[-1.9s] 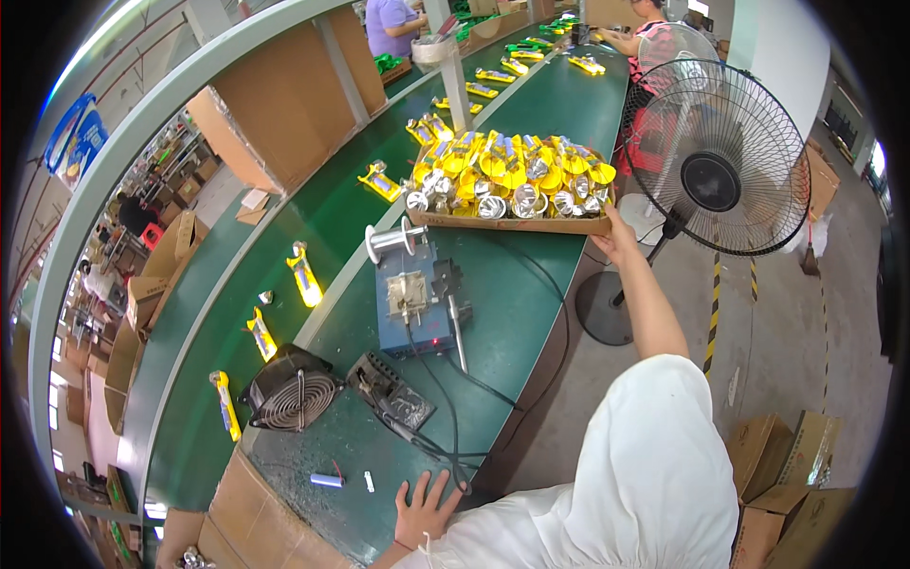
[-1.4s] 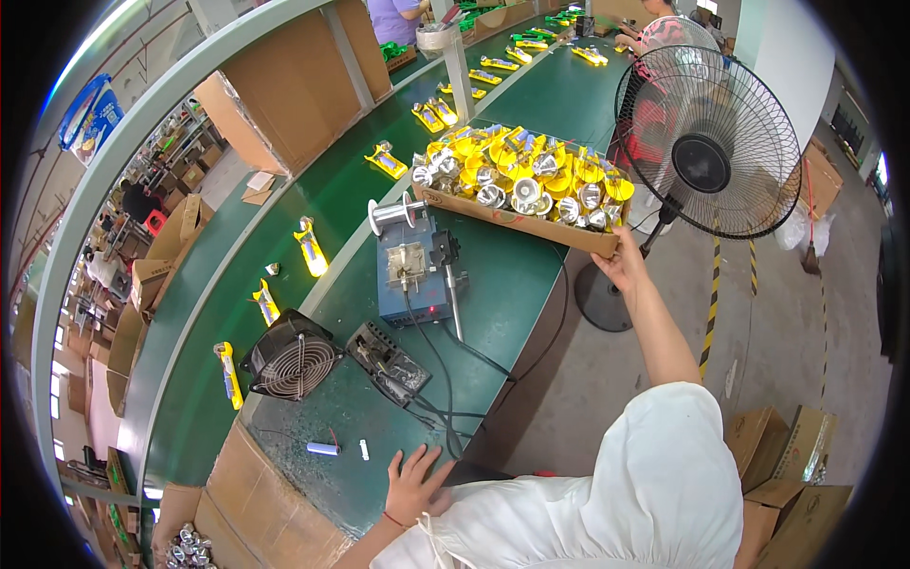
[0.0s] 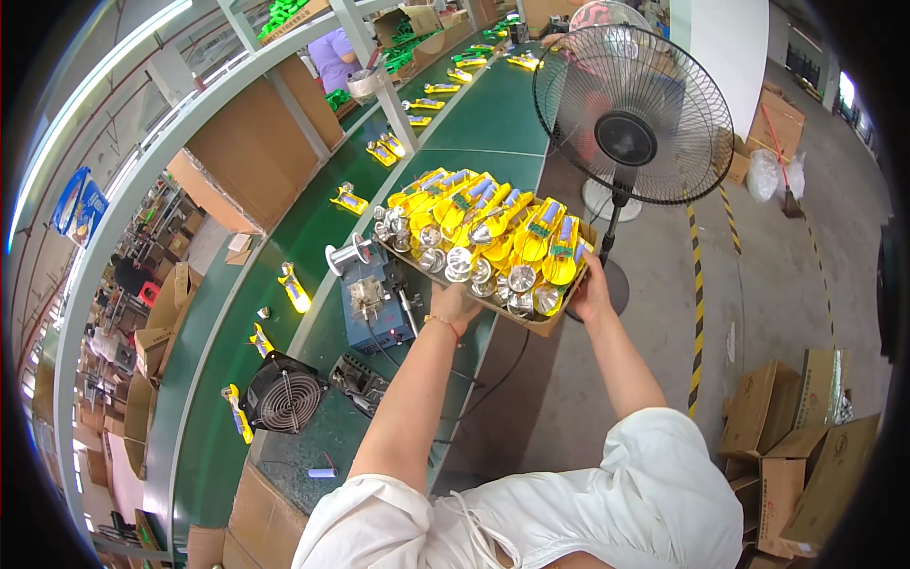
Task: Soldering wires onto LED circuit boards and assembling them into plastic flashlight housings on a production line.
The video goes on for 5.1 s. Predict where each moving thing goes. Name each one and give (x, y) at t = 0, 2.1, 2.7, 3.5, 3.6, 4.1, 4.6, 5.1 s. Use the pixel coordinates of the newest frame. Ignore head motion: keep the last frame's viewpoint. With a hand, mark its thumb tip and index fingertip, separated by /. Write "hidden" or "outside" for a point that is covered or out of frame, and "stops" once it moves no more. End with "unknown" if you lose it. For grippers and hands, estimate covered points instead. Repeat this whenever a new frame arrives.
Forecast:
cardboard tray of yellow flashlight housings: (483, 245) outside outside outside outside outside stops
left hand: (465, 283)/(453, 268) outside outside outside outside outside outside outside

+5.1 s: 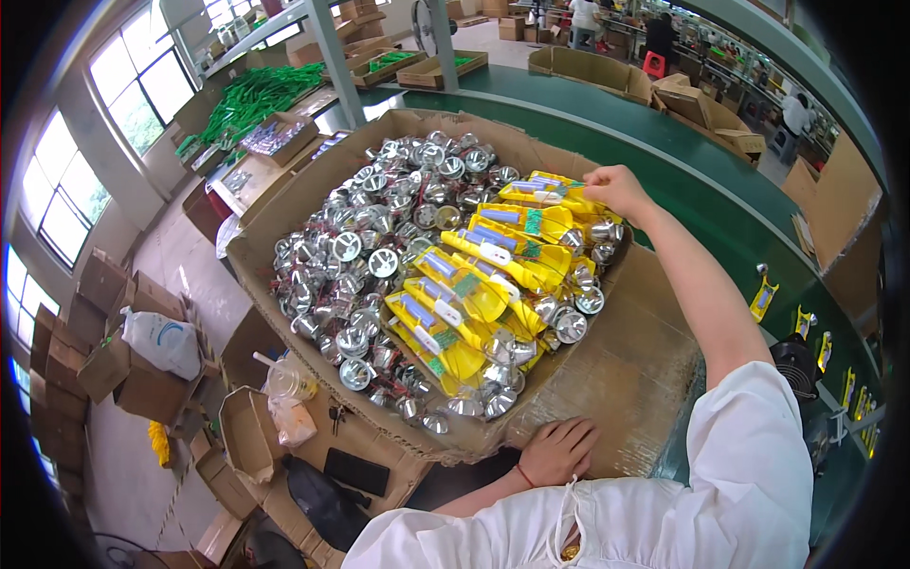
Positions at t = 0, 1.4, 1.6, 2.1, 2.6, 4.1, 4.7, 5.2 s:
soldering iron with solder feed tube: hidden (787, 452) (792, 459) (793, 463) (792, 475) (708, 448) (713, 464) (711, 462)
left hand: (587, 450)/(596, 427) (617, 444)/(639, 425) (636, 378)/(658, 361) (656, 394)/(665, 386) (658, 396)/(660, 389) (652, 399)/(652, 397) (657, 413)/(661, 406) (633, 376)/(639, 365)
right hand: (586, 189)/(591, 191) (777, 444)/(782, 442) (785, 441)/(785, 443) (789, 450)/(787, 448) (794, 474)/(793, 469) (703, 442)/(705, 440) (711, 457)/(711, 455) (708, 456)/(709, 453)

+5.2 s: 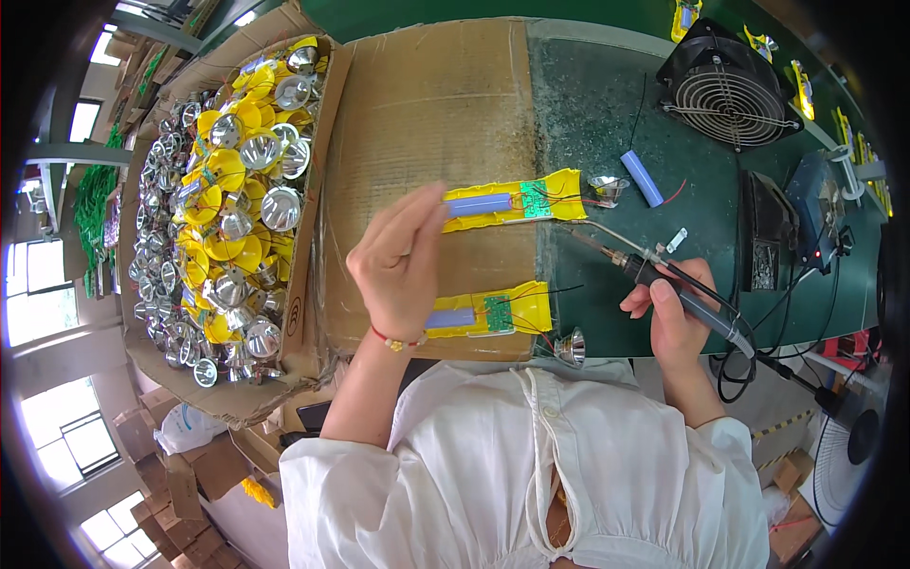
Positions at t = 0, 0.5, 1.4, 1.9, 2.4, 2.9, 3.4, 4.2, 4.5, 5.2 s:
yellow flashlight housing with battery: (505, 202) (511, 199) (520, 200) (521, 203) (506, 177) outside (444, 25) stops
yellow flashlight housing with battery: (483, 313) (483, 313) (483, 313) (483, 313) (483, 313) (483, 313) (478, 304) (484, 261) stops
soldering iron with solder feed tube: (671, 287) (660, 268) (654, 274) (667, 274) (706, 254) (702, 271) (683, 291) (644, 322) (625, 333) (623, 328)
left hand: (437, 207)/(436, 187) (516, 215)/(526, 204) (527, 223)/(532, 197) (524, 222)/(534, 196) (455, 202)/(461, 167) (453, 22)/outside (453, 341)/(457, 280) (491, 269)/(496, 258) (489, 260)/(491, 250) (486, 260)/(491, 252)
right hand: (659, 280)/(663, 268) (642, 263)/(649, 252) (633, 264)/(640, 253) (656, 265)/(661, 257) (703, 242)/(701, 236) (690, 255)/(691, 250) (679, 280)/(676, 268) (624, 317)/(634, 290) (600, 321)/(614, 310) (593, 313)/(603, 306)

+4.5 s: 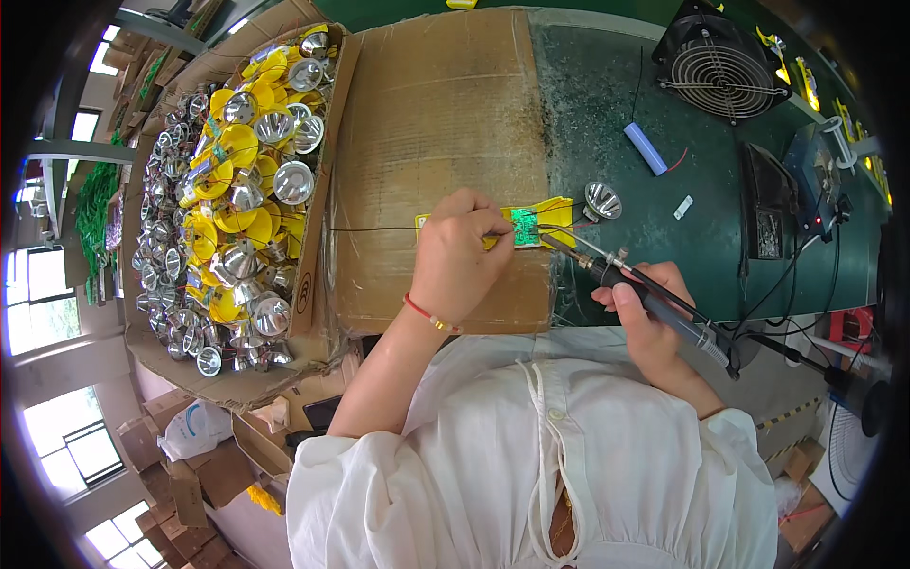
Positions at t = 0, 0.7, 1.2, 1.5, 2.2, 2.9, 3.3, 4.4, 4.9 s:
yellow flashlight housing with battery: (499, 228) (498, 228) (498, 227) (493, 228) (501, 227) (500, 231) (502, 228) outside outside
soldering iron with solder feed tube: (643, 296) (640, 291) (647, 288) (660, 291) (651, 293) (650, 292) (670, 283) (684, 222) (689, 247)
left hand: (503, 230)/(504, 221) (501, 231)/(505, 223) (499, 232)/(504, 218) (416, 254)/(411, 257) (498, 242)/(500, 233) (499, 248)/(499, 240) (496, 250)/(498, 236) (245, 88)/(251, 74) (240, 121)/(239, 115)
right hand: (618, 285)/(630, 274) (610, 277)/(619, 270) (633, 277)/(638, 269) (646, 280)/(648, 271) (626, 281)/(633, 274) (625, 281)/(630, 275) (654, 268)/(656, 262) (674, 210)/(673, 213) (673, 225)/(674, 226)

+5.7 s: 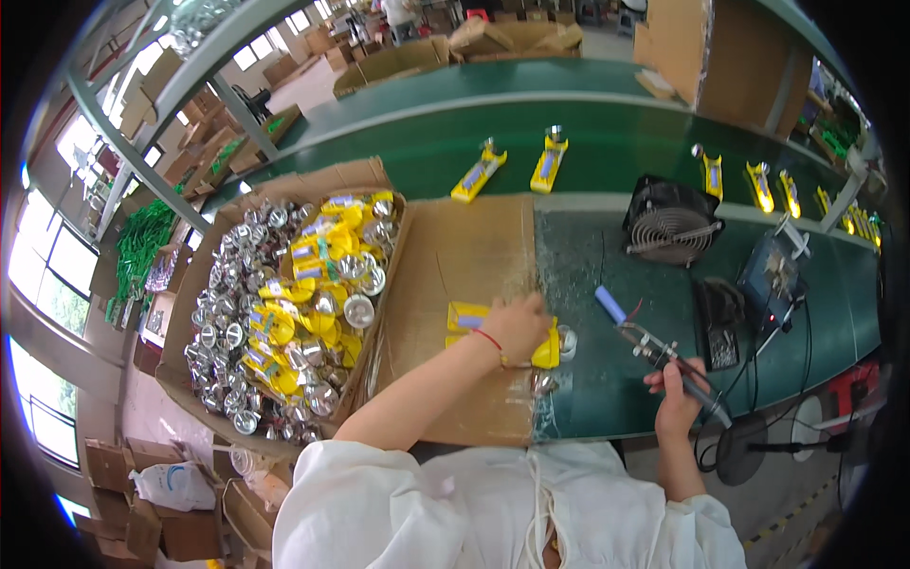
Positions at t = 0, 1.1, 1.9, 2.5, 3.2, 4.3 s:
yellow flashlight housing with battery: (495, 321) (514, 309) stops
yellow flashlight housing with battery: (500, 347) (502, 393) stops
soldering iron with solder feed tube: (677, 374) (665, 370) (620, 364) (610, 362) (630, 365) (618, 366)
left hand: (543, 336)/(539, 326) (519, 298)/(518, 294) (517, 318)/(520, 309) (514, 317)/(516, 310) (513, 313)/(514, 309) (511, 322)/(515, 315)
right hand: (672, 361)/(672, 362) (654, 356)/(657, 353) (597, 351)/(604, 347) (582, 347)/(590, 345) (613, 353)/(618, 348) (595, 356)/(602, 351)

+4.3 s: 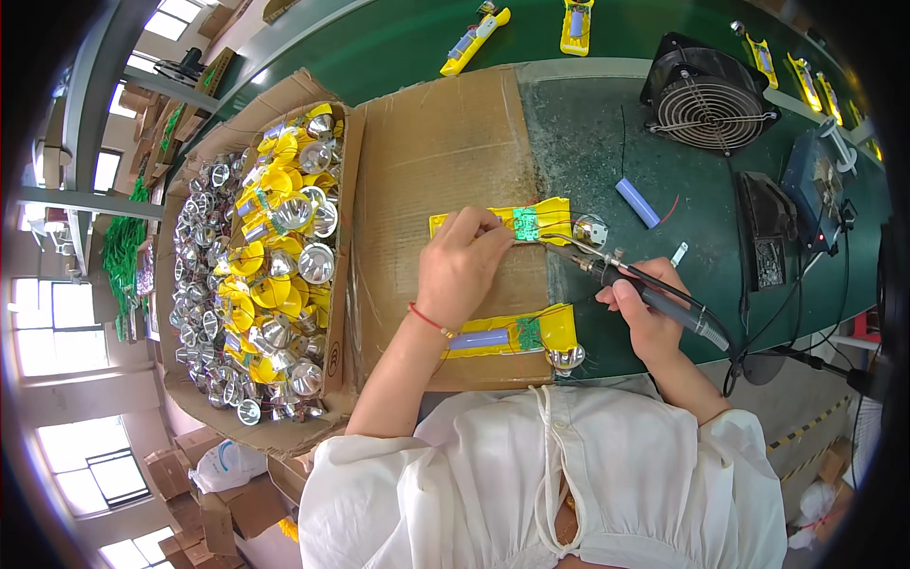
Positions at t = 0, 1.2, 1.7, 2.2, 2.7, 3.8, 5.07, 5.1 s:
soldering iron with solder feed tube: (648, 294) (649, 275) (657, 275) (657, 282) (649, 273) (693, 305) (743, 286) (741, 283)
left hand: (505, 241)/(508, 232) (514, 232)/(507, 237) (513, 233)/(507, 237) (511, 232)/(504, 235) (511, 233)/(504, 235) (519, 230)/(499, 233) (429, 229)/(432, 214) (419, 225)/(422, 217)
right hand: (619, 281)/(627, 272) (614, 259)/(618, 255) (631, 258)/(633, 251) (625, 265)/(629, 258) (613, 258)/(616, 252) (678, 285)/(677, 279) (747, 278)/(741, 271) (744, 275)/(738, 268)

